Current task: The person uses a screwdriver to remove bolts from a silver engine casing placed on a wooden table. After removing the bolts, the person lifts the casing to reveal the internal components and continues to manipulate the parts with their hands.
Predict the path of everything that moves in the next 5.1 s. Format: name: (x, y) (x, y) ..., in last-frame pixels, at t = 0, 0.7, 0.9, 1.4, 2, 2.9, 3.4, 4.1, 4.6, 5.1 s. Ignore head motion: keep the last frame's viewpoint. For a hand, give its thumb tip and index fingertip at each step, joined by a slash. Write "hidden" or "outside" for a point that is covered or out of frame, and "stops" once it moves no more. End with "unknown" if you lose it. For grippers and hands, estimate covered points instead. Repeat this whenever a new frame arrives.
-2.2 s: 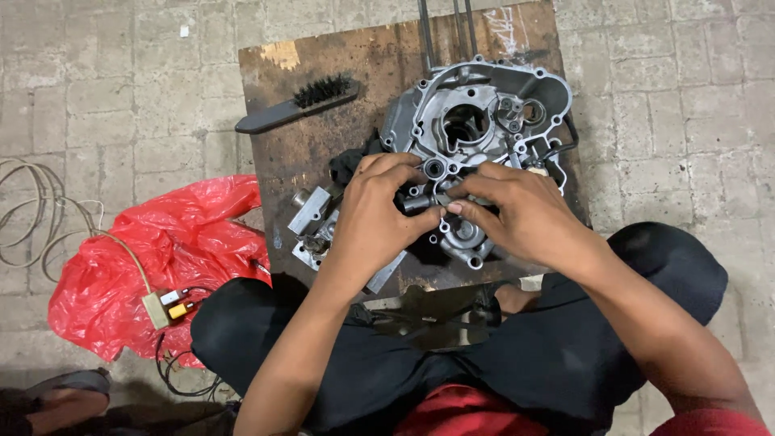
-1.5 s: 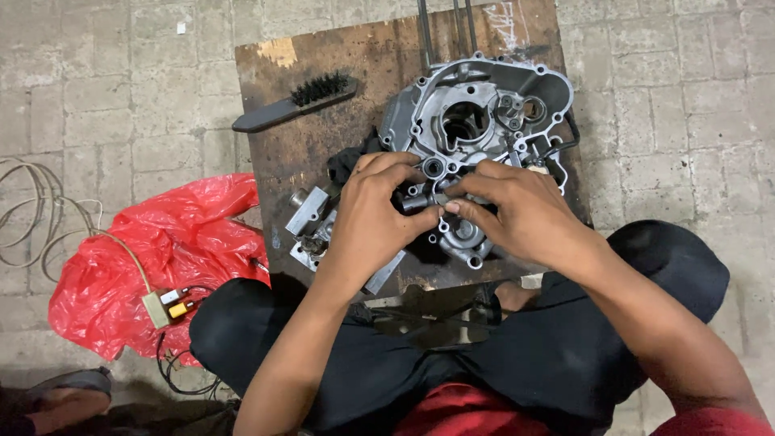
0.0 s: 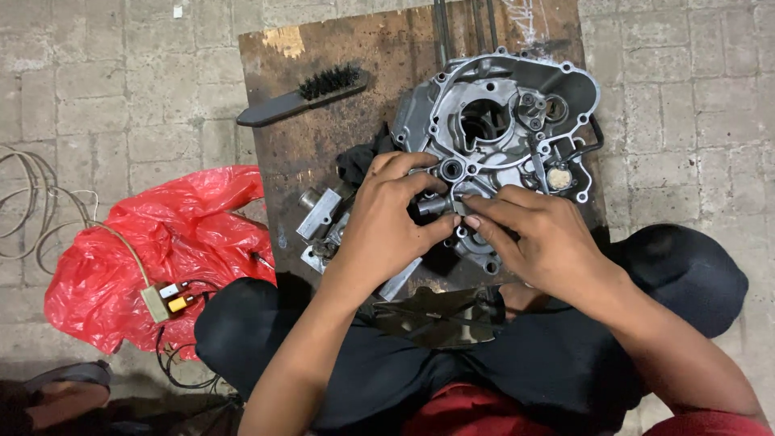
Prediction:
flat grey scraper blade: (463, 208) (458, 201) (459, 201) (458, 199) (459, 201) (462, 197) (464, 205) (550, 178) (612, 159) (620, 188)
left hand: (455, 219)/(443, 193) (453, 212)/(442, 190) (454, 215)/(441, 191) (453, 212)/(443, 190) (454, 215)/(441, 191) (453, 211)/(440, 189) (455, 216)/(454, 179) (464, 217)/(455, 218) (460, 215)/(443, 209) (465, 219)/(451, 206)
right hand: (475, 220)/(464, 208) (472, 211)/(461, 201) (475, 215)/(464, 202) (471, 213)/(461, 198) (472, 216)/(459, 200) (474, 211)/(464, 197) (476, 214)/(461, 203) (536, 198)/(524, 206) (619, 171)/(611, 166) (593, 192)/(603, 188)

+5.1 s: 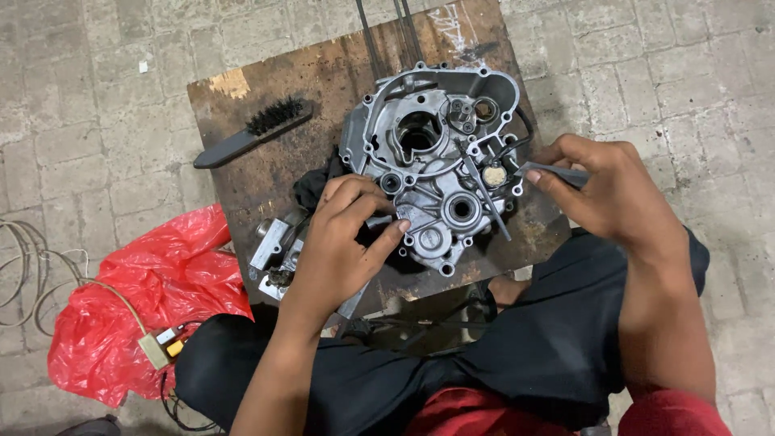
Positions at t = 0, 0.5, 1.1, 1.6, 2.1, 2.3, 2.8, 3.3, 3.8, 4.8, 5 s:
flat grey scraper blade: (557, 174) (562, 172) (520, 168) hidden hidden hidden hidden hidden hidden hidden (561, 155)
right hand: (534, 182)/(542, 177) (552, 184)/(539, 162) (548, 184)/(529, 171) (538, 161)/(543, 176) (533, 164)/(546, 183) (531, 154)/(548, 172) (541, 166)/(545, 167) (542, 164)/(539, 167) (525, 155)/(548, 167) (544, 159)/(561, 165) (592, 150)/(589, 153)

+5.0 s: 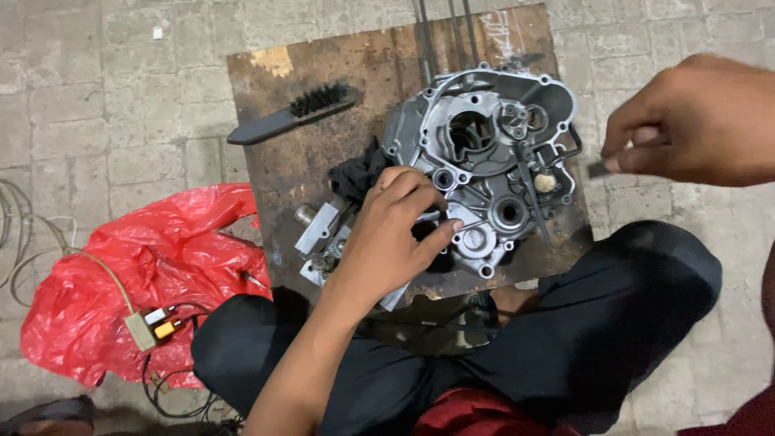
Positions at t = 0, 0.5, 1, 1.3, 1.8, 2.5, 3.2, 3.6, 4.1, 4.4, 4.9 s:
flat grey scraper blade: (603, 167) (507, 206) (479, 217) (489, 220) (579, 130) (521, 182) (471, 222) (596, 121) (611, 121) (598, 132) (531, 166)
thin grey paintbrush: (533, 197) (533, 197) (533, 197) (533, 197) (533, 197) hidden hidden (366, 126) (372, 142) (375, 150) (375, 150)
left hand: (455, 227)/(439, 212) (473, 248)/(460, 204) (461, 231)/(455, 219) (461, 229)/(451, 225) (454, 208)/(420, 227) (458, 211)/(449, 214) (463, 249)/(451, 239) (372, 158)/(363, 149) (389, 197)/(388, 146) (471, 235)/(417, 154) (464, 251)/(416, 160)
right hand: (636, 165)/(631, 168) (523, 219)/(517, 204) (494, 229)/(493, 221) (504, 230)/(506, 225) (593, 135)/(591, 129) (516, 194)/(525, 179) (459, 231)/(459, 228) (577, 121)/(572, 153) (571, 137)/(595, 154) (558, 152)/(578, 162) (518, 214)/(507, 192)

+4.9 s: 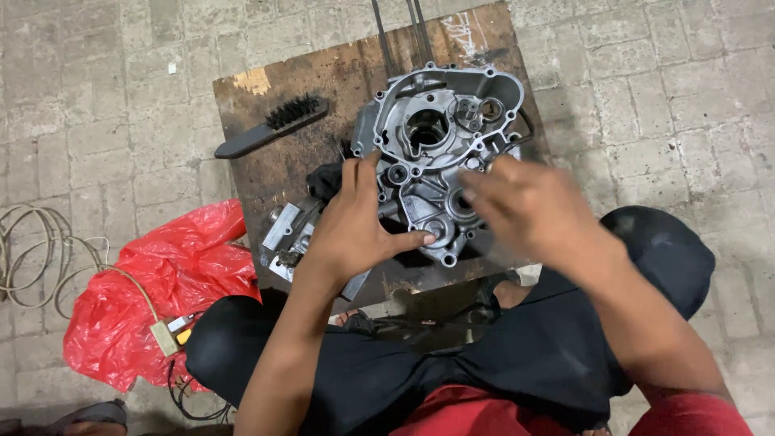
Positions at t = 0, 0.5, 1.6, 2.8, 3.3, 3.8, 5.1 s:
flat grey scraper blade: (488, 151) (428, 188) (423, 189) (427, 189) (463, 165) (506, 136) (554, 108)
left hand: (425, 239)/(378, 156) (423, 235)/(376, 156) (422, 238)/(378, 154) (424, 238)/(375, 152) (422, 242)/(381, 154) (422, 234)/(382, 164) (430, 241)/(380, 176)
right hand: (475, 199)/(462, 179) (439, 205)/(433, 188) (438, 207)/(428, 192) (446, 212)/(434, 184) (460, 186)/(452, 183) (509, 134)/(518, 145) (566, 110)/(549, 122)

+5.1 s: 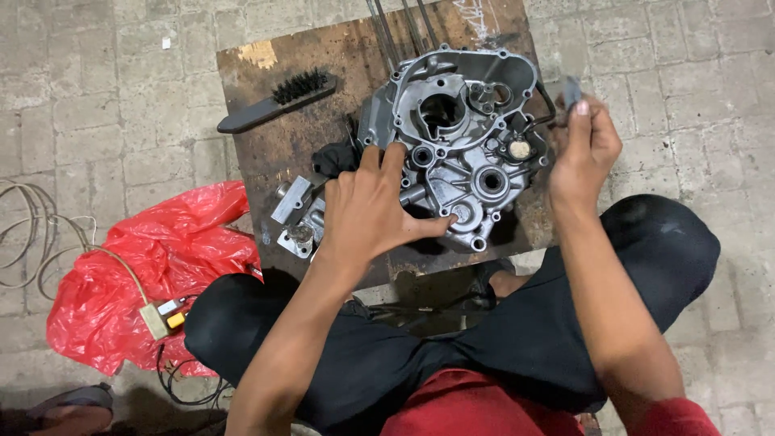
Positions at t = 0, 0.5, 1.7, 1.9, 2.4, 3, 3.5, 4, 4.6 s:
silver engine casing: (455, 143) (454, 143) (463, 159) stops
flat grey scraper blade: (572, 97) hidden hidden (616, 117) (464, 195) stops
left hand: (448, 224)/(398, 157) (449, 227)/(394, 161) (452, 240)/(407, 165) (455, 242)/(405, 161) (453, 243)/(406, 159) stops
right hand: (584, 99)/(566, 111) (551, 124)/(535, 127) (553, 130)/(543, 146) (627, 123)/(623, 139) (479, 213)/(476, 184) (475, 212)/(469, 187) (475, 206)/(465, 183) stops

